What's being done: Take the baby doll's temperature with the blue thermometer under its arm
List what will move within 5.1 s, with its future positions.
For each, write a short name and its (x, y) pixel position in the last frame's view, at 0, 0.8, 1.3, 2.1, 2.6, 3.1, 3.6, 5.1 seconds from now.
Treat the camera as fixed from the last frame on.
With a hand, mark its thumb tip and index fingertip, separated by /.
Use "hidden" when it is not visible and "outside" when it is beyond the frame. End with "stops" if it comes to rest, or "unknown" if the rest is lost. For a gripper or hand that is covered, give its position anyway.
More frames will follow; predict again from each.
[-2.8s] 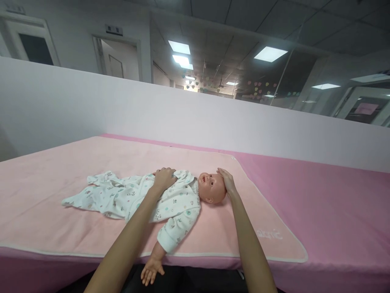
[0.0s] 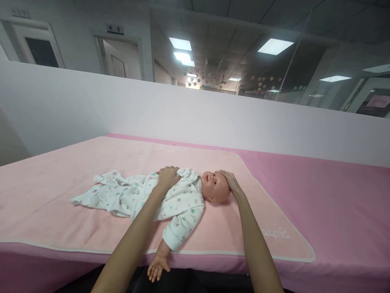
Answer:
left hand: (178, 176)/(179, 171) (178, 176)/(179, 171) (178, 176)/(179, 171) (178, 176)/(180, 170) (178, 176)/(180, 170) (178, 176)/(179, 170) (178, 176)/(180, 170) (191, 176)/(193, 172)

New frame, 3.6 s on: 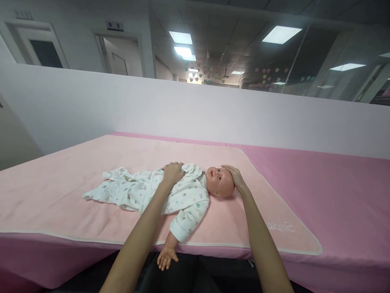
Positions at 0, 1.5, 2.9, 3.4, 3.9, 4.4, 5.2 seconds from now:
blue-tipped thermometer: hidden hidden (209, 167) (235, 210) (234, 214) stops
left hand: (183, 172)/(184, 166) (195, 171)/(198, 168) (196, 175)/(195, 167) (192, 169)/(194, 171) (191, 170)/(195, 169) (195, 177)/(198, 176) (194, 178)/(197, 176)
right hand: (226, 167)/(222, 167) (226, 167)/(222, 170) (222, 164)/(220, 165) (247, 211)/(246, 211) (203, 191)/(200, 182) (199, 181)/(193, 177) (197, 180)/(194, 174)

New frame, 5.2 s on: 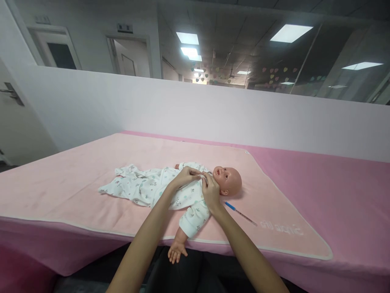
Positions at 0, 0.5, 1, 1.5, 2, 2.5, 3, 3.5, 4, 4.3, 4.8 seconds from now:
left hand: (202, 177)/(204, 175) (201, 176)/(203, 178) (202, 179)/(204, 178) (193, 169)/(195, 176) (189, 183)/(191, 181) (189, 185)/(190, 183) (186, 183)/(189, 183) (189, 184)/(192, 182) (173, 188)/(176, 184) (174, 189)/(176, 187) (176, 189)/(177, 187)
right hand: (204, 178)/(201, 172) (206, 178)/(201, 174) (207, 178)/(202, 176) (207, 180)/(199, 176) (194, 181)/(191, 181) (195, 181)/(193, 184) (195, 180)/(191, 182) (196, 179)/(193, 181) (180, 187)/(177, 182) (181, 185)/(178, 183) (182, 186)/(180, 188)

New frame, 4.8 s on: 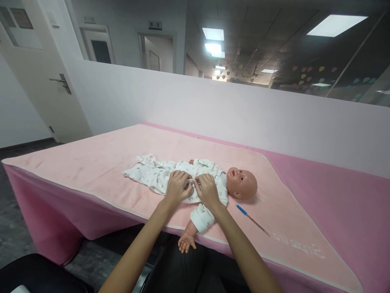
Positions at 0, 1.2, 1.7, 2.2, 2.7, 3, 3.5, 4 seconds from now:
left hand: (190, 183)/(191, 182) (191, 182)/(194, 169) (189, 184)/(194, 173) (188, 184)/(192, 176) (188, 185)/(193, 181) (189, 182)/(192, 181) stops

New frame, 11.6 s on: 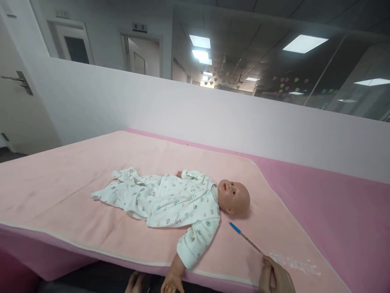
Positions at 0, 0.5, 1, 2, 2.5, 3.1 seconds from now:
blue-tipped thermometer: (248, 240) (248, 240) (248, 240) (248, 247) (278, 233) (240, 238)
right hand: (269, 262)/(265, 256) (270, 264)/(265, 258) (267, 260)/(267, 251) (238, 227)/(238, 238) (275, 216)/(258, 234) (239, 235)/(231, 231)

